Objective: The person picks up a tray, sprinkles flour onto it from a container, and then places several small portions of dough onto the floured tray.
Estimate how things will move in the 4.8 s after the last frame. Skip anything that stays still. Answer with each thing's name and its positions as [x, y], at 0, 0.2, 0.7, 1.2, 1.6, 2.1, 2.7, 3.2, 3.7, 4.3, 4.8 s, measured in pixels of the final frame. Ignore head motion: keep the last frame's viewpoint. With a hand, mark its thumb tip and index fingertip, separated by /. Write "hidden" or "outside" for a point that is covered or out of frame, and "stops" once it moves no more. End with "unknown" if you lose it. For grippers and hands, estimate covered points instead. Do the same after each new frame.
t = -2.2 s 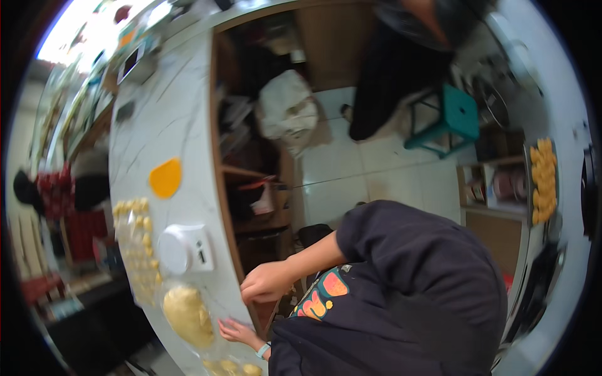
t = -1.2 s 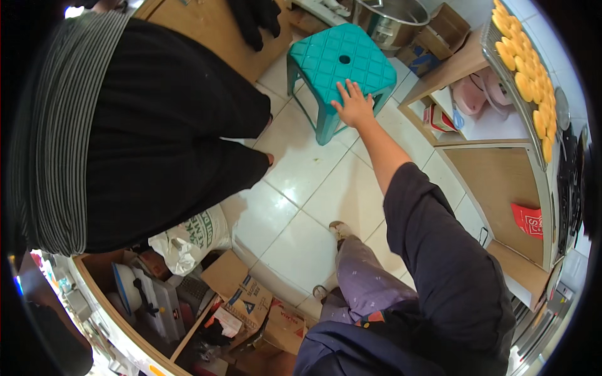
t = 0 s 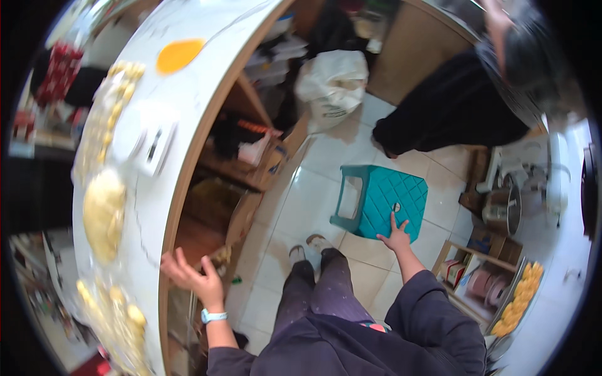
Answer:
teal plastic stool: [386, 202] [355, 193] [343, 181] [336, 170] stops
floured baking tray with faint speckles: hidden hidden [188, 367] [188, 367] [188, 367] [195, 375] [205, 375] [216, 366] [235, 369] [295, 358] [339, 294]
left hand: [203, 258]/[177, 249] [270, 300]/[258, 292] [313, 323]/[308, 321] [330, 348]/[332, 346] [335, 371]/[337, 369] [322, 363]/[324, 361] outside outside outside outside [332, 355]/[343, 352]
right hand: [377, 237]/[394, 211] [349, 229]/[364, 199] [326, 201]/[331, 189] [235, 327]/[240, 320] [185, 328]/[193, 322] [210, 336]/[213, 332] [242, 348]/[245, 344] [256, 359]/[260, 347] [259, 354]/[267, 344] [331, 335]/[340, 326] [398, 267]/[401, 267]

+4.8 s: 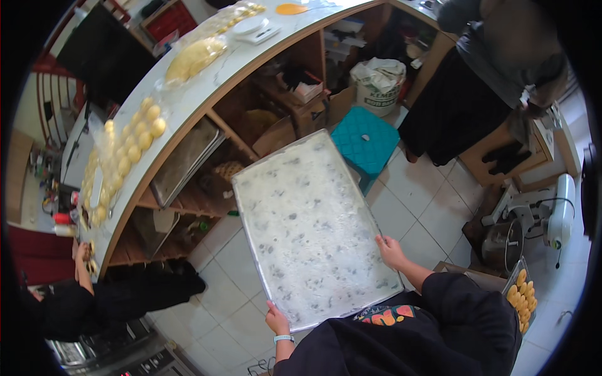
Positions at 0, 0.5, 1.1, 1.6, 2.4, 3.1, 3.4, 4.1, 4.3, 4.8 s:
floured baking tray with faint speckles: [310, 230] [356, 200] [355, 193] [358, 192] [363, 196] [462, 203] [472, 216] [443, 187] [420, 170] [396, 140]
floured baking tray with dark spots and a flour pile: hidden hidden hidden hidden hidden [355, 189] [358, 189] [347, 185] [354, 181] [349, 178]
left hand: [269, 301]/[280, 310] [308, 255]/[312, 269] [309, 248]/[318, 253] [308, 242]/[325, 245] [307, 247]/[322, 252] [314, 242]/[319, 244] [311, 248]/[311, 243] [278, 280]/[274, 265] [285, 287]/[282, 268] [280, 275]/[278, 258]
right hand: [376, 236]/[379, 243] [411, 216]/[411, 224] [411, 213]/[415, 215] [416, 212]/[419, 214] [428, 205]/[425, 210] [512, 244]/[509, 247] [520, 255]/[519, 258] [497, 216]/[496, 220] [471, 193]/[469, 200] [425, 184]/[423, 192]

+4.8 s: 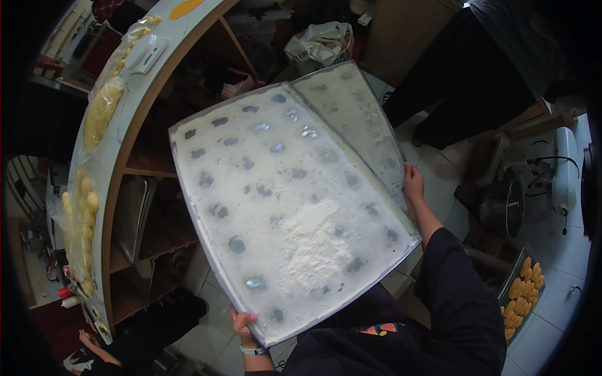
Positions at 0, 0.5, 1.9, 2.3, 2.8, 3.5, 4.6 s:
floured baking tray with faint speckles: [359, 118] [272, 69] hidden hidden hidden hidden hidden
floured baking tray with dark spots and a flour pile: [287, 207] [281, 212] [309, 193] [304, 180] [303, 171] stops
left hand: [247, 316]/[244, 295] [238, 291]/[243, 269] [254, 245]/[279, 243] [252, 210]/[267, 217] [244, 206]/[248, 209] [292, 303]/[289, 294] [287, 317]/[284, 309]
right hand: [407, 163]/[406, 170] [398, 195]/[379, 201] [311, 257]/[336, 253] [341, 251]/[353, 249] outside outside outside

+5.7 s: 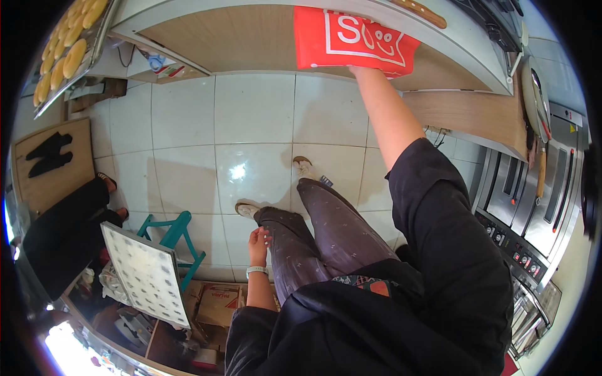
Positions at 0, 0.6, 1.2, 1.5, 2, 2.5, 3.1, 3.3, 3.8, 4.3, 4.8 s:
wooden cabinet door: [230, 39] [238, 82] [194, 112] [179, 110] [177, 115] [184, 108] [192, 110] [218, 109] [229, 49] [216, 49] [240, 46]
small square metal flour container: hidden [222, 45] [222, 45] [222, 45] hidden hidden [273, 126] [313, 147] [378, 121] [371, 114] [264, 180]
left hand: [261, 228]/[263, 227] [258, 195]/[257, 192] [204, 177]/[193, 178] [175, 187]/[168, 188] [152, 199]/[138, 192] [149, 201]/[134, 192] [184, 191]/[178, 180] [232, 157]/[225, 147] [273, 23]/[304, 28] [273, 15]/[301, 23] [239, 206]/[247, 177]
right hand: [378, 30]/[360, 30] [296, 133]/[286, 134] [299, 104]/[296, 102] [278, 107]/[277, 106] [244, 63]/[246, 66] [245, 48]/[246, 50] [292, 136]/[291, 142] [328, 161]/[331, 167] [384, 144]/[387, 149] [380, 136]/[386, 141] [305, 183]/[314, 180]

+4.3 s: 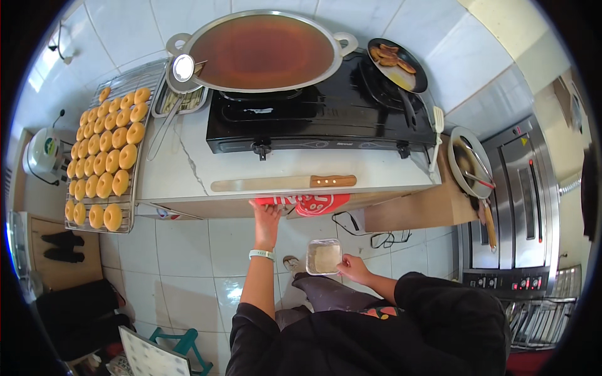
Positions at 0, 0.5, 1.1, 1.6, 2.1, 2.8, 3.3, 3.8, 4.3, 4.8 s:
wooden cabinet door: [212, 208] [237, 215] stops
small square metal flour container: [324, 257] [256, 313] outside outside [122, 368] outside outside outside outside hidden
left hand: [248, 202]/[268, 194] [242, 327]/[246, 308] outside outside outside outside outside outside outside unknown
right hand: [338, 266]/[343, 268] [283, 311]/[288, 309] outside outside/[122, 372] [130, 368]/[115, 361] outside/[139, 373] outside outside outside outside

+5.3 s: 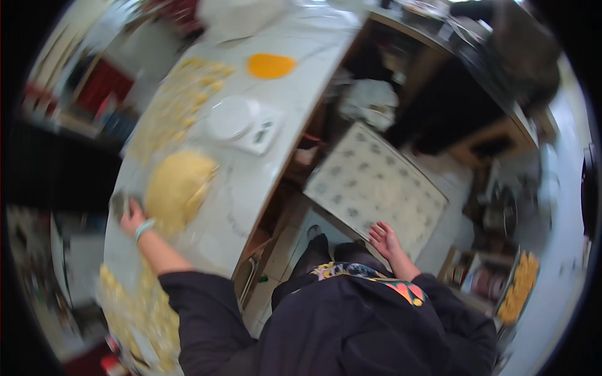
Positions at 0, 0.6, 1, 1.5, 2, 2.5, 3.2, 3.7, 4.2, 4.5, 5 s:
floured baking tray with dark spots and a flour pile: [376, 191] [381, 195] [382, 199] [382, 202] [390, 207] [436, 234] [454, 233] [452, 203] [416, 176] [376, 162] [349, 120]
small square metal flour container: [120, 205] hidden hidden hidden [133, 205] stops
left hand: [136, 196]/[134, 195] [310, 184]/[304, 174] [304, 191]/[298, 181] [304, 187]/[296, 185] [306, 170]/[296, 183] [333, 181]/[321, 193] [342, 187]/[333, 204] [343, 173]/[348, 191] [337, 129]/[323, 141] [262, 134]/[272, 106] [174, 105]/[183, 95]
right hand: [387, 222]/[381, 223] [411, 260]/[415, 261] [412, 261]/[415, 261] [420, 260]/[420, 266] [434, 267]/[428, 270] [492, 298]/[497, 281] [510, 306]/[513, 289] [493, 309]/[490, 301] [434, 279]/[426, 272] [407, 250]/[396, 244] [407, 220]/[391, 214]

